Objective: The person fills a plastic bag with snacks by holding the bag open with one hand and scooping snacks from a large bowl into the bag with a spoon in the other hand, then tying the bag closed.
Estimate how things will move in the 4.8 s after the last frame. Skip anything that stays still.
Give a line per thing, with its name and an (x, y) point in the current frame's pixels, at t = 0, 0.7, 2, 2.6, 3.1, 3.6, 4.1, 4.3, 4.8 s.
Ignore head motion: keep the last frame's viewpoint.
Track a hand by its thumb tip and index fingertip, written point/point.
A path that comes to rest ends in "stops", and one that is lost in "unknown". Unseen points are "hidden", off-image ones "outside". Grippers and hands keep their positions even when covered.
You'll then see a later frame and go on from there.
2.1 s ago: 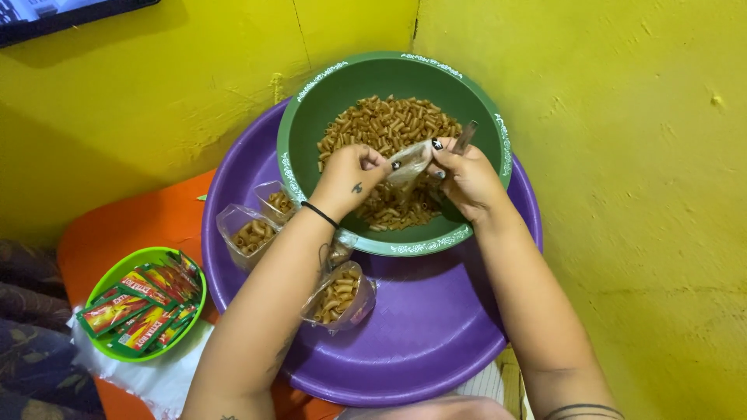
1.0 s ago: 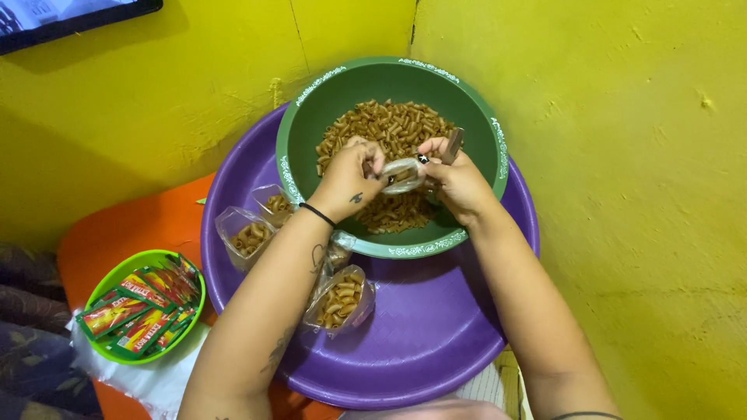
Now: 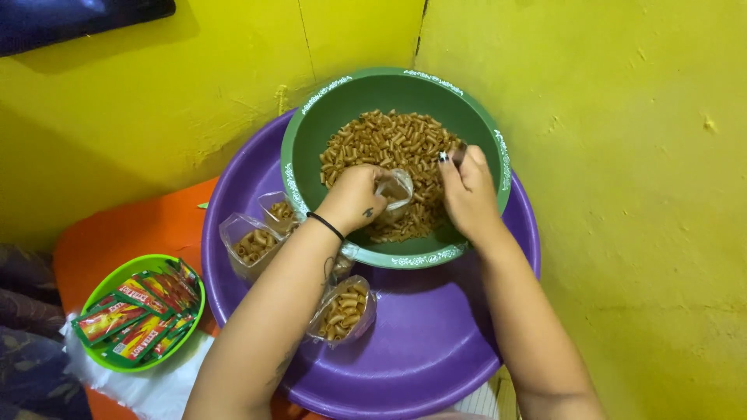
small clear plastic bag: (394, 192) (390, 186) (397, 194) (398, 199) (399, 204) (394, 205) (392, 212) stops
metal spoon: (453, 170) (458, 184) (434, 185) (437, 182) (444, 184) (426, 191) (437, 188) (425, 193) (428, 191)
left hand: (379, 200)/(390, 180) (377, 195)/(383, 168) (381, 195)/(395, 173) (383, 207)/(392, 186) (387, 209)/(377, 204) (385, 193)/(383, 182) (374, 207)/(380, 202) (376, 204)/(383, 198) (380, 198)/(381, 193)
right hand: (443, 164)/(441, 168) (451, 179)/(454, 181) (439, 188)/(434, 188) (441, 180)/(436, 183) (448, 180)/(443, 186) (429, 191)/(427, 194) (441, 184)/(437, 190) (425, 188)/(424, 194) (428, 187)/(424, 193)

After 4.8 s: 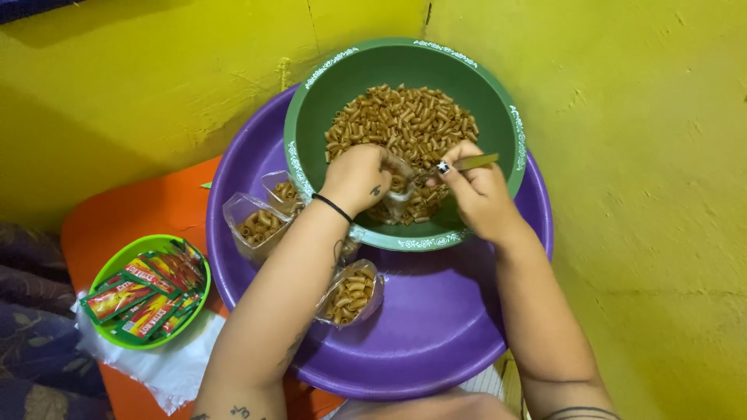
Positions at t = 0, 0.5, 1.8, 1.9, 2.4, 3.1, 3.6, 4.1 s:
small clear plastic bag: (398, 189) (401, 187) (394, 167) (394, 167) (399, 184) (398, 178) (403, 193) (402, 198)
metal spoon: (440, 170) (447, 167) (450, 171) (450, 174) (467, 157) (428, 167) (440, 174) (431, 180)
left hand: (388, 177)/(390, 172) (385, 170)/(382, 157) (381, 169)/(390, 154) (380, 170)/(389, 155) (389, 184)/(403, 164) (383, 180)/(394, 167) (390, 180)/(396, 175) (388, 184)/(394, 184)
right hand: (440, 166)/(436, 172) (448, 164)/(442, 170) (451, 172)/(454, 176) (453, 170)/(453, 179) (494, 133)/(487, 138) (435, 173)/(430, 172) (446, 174)/(439, 180) (435, 183)/(428, 186)

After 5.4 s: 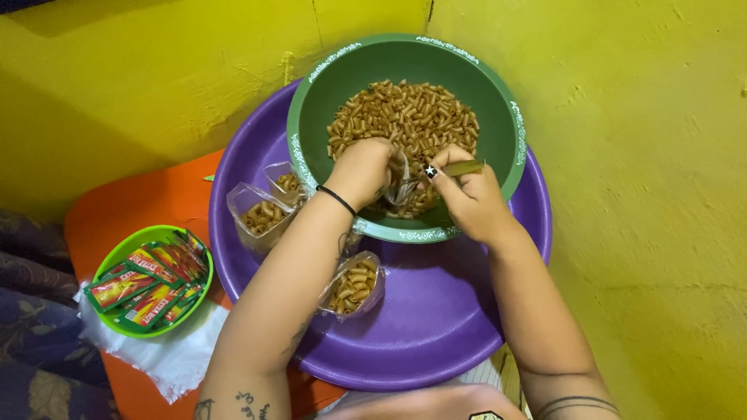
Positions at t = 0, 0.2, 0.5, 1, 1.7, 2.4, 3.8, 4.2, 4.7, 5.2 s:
small clear plastic bag: (398, 180) (405, 176) (403, 181) (406, 173) (403, 170) (404, 170) (403, 170) (408, 165) (401, 177) (403, 175)
metal spoon: (428, 174) (445, 164) (441, 167) (459, 156) (481, 143) (462, 169) (439, 156) (439, 155) (426, 166) (444, 159)
left hand: (383, 172)/(388, 171) (386, 174)/(394, 171) (384, 165)/(387, 163) (383, 164)/(393, 172) (385, 169)/(395, 162) (388, 171)/(397, 161) (386, 164)/(396, 155) (388, 164)/(394, 168) (386, 169)/(388, 159) (388, 169)/(394, 164)
right hand: (431, 175)/(426, 179) (451, 164)/(449, 171) (447, 166)/(443, 171) (464, 151)/(459, 162) (501, 123)/(490, 138) (474, 142)/(465, 159) (447, 158)/(445, 160) (448, 157)/(446, 158) (433, 170)/(431, 170) (450, 160)/(449, 161)

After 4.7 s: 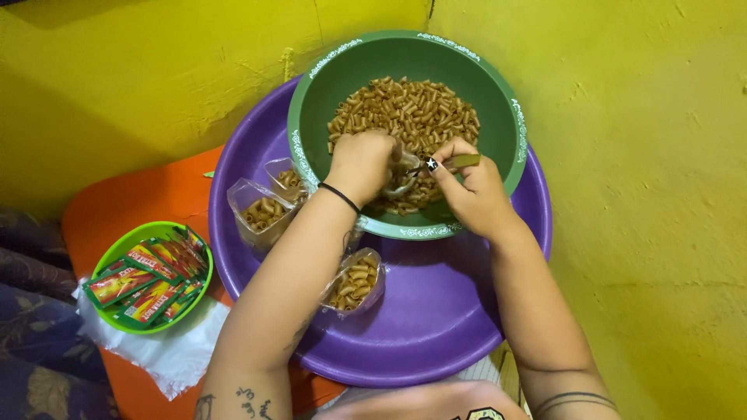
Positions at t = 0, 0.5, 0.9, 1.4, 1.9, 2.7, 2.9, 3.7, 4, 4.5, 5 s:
small clear plastic bag: (402, 176) (403, 174) (403, 181) (405, 174) (400, 159) (404, 157) (406, 155) (403, 178) (403, 169) (401, 174) (405, 169)
metal spoon: (427, 166) (445, 158) (440, 163) (448, 157) (484, 140) (454, 156) (450, 166) (454, 147) (432, 153) (438, 154) (443, 154)
left hand: (387, 168)/(388, 158) (389, 168)/(395, 164) (390, 171)/(383, 162) (384, 169)/(382, 161) (382, 156)/(392, 147) (392, 154)/(397, 136) (390, 153)/(398, 136) (390, 172)/(403, 157) (389, 171)/(400, 150) (380, 182)/(392, 165) (387, 165)/(388, 160)
right hand: (434, 169)/(432, 170) (451, 159)/(450, 161) (443, 166)/(442, 168) (454, 156)/(452, 160) (505, 122)/(503, 136) (461, 144)/(462, 154) (458, 149)/(457, 162) (475, 131)/(469, 134) (439, 154)/(435, 152) (444, 155)/(442, 158) (447, 156)/(443, 160)

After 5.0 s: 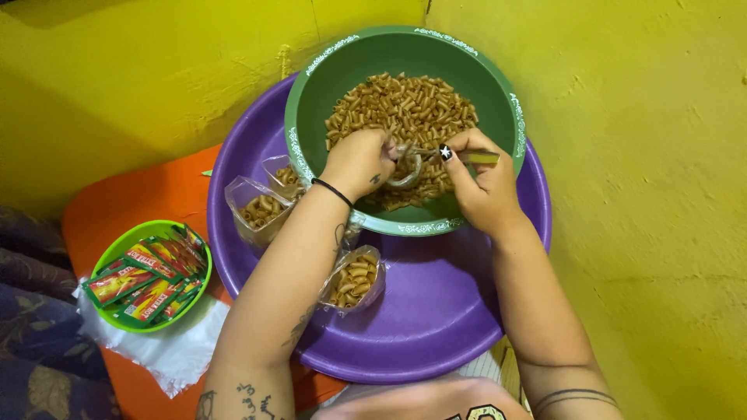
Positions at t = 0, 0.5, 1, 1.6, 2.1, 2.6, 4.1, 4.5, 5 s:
small clear plastic bag: (404, 168) (404, 180) (397, 170) (398, 179) (401, 175) (401, 169) (400, 147) (406, 157) (404, 162)
metal spoon: (441, 153) (447, 159) (428, 167) (435, 166) (443, 159) (446, 156) (441, 173) (461, 165) (438, 153)
left hand: (385, 164)/(386, 159) (390, 173)/(392, 168) (389, 170)/(397, 163) (385, 163)/(383, 159) (383, 171)/(388, 162) (382, 163)/(383, 158) (382, 146)/(392, 131) (389, 155)/(398, 139) (393, 156)/(401, 141)
right hand: (446, 155)/(441, 159) (451, 158)/(449, 162) (433, 166)/(430, 167) (439, 162)/(436, 168) (448, 158)/(444, 161) (455, 153)/(451, 159) (452, 155)/(448, 163) (480, 137)/(475, 144) (454, 142)/(454, 146)

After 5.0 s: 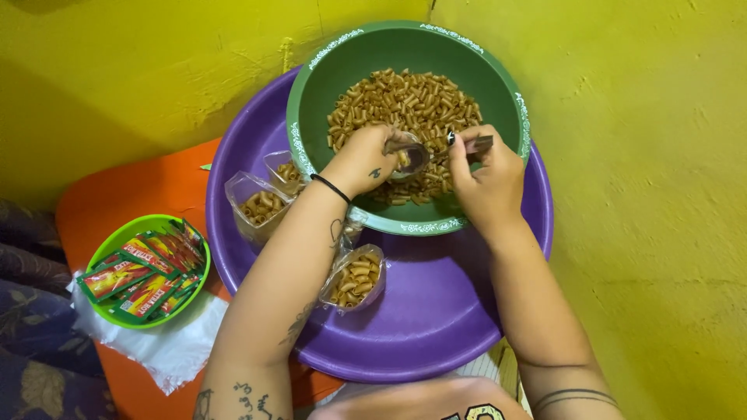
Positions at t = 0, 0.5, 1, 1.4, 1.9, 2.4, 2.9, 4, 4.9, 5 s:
small clear plastic bag: (405, 159) (398, 160) (403, 162) (401, 164) (397, 169) (395, 173) (395, 175) (402, 172) stops
metal spoon: (440, 149) (430, 156) (443, 152) (442, 153) (434, 159) (429, 162) (432, 159) (441, 155) (457, 147) (467, 142)
left hand: (394, 153)/(402, 138) (382, 157)/(387, 145) (386, 162)/(393, 152) (382, 164)/(386, 152) (387, 169)/(385, 157) (384, 157)/(382, 151) (380, 167)/(388, 165) (381, 156)/(387, 161) (396, 158)/(387, 157) (395, 155)/(388, 157)
right hand: (456, 138)/(456, 143) (439, 157)/(440, 160) (450, 152)/(446, 156) (448, 154)/(445, 158) (439, 158)/(437, 163) (439, 164)/(438, 167) (436, 160)/(436, 164) (448, 153)/(447, 159) (468, 136)/(464, 144) (477, 133)/(471, 144)

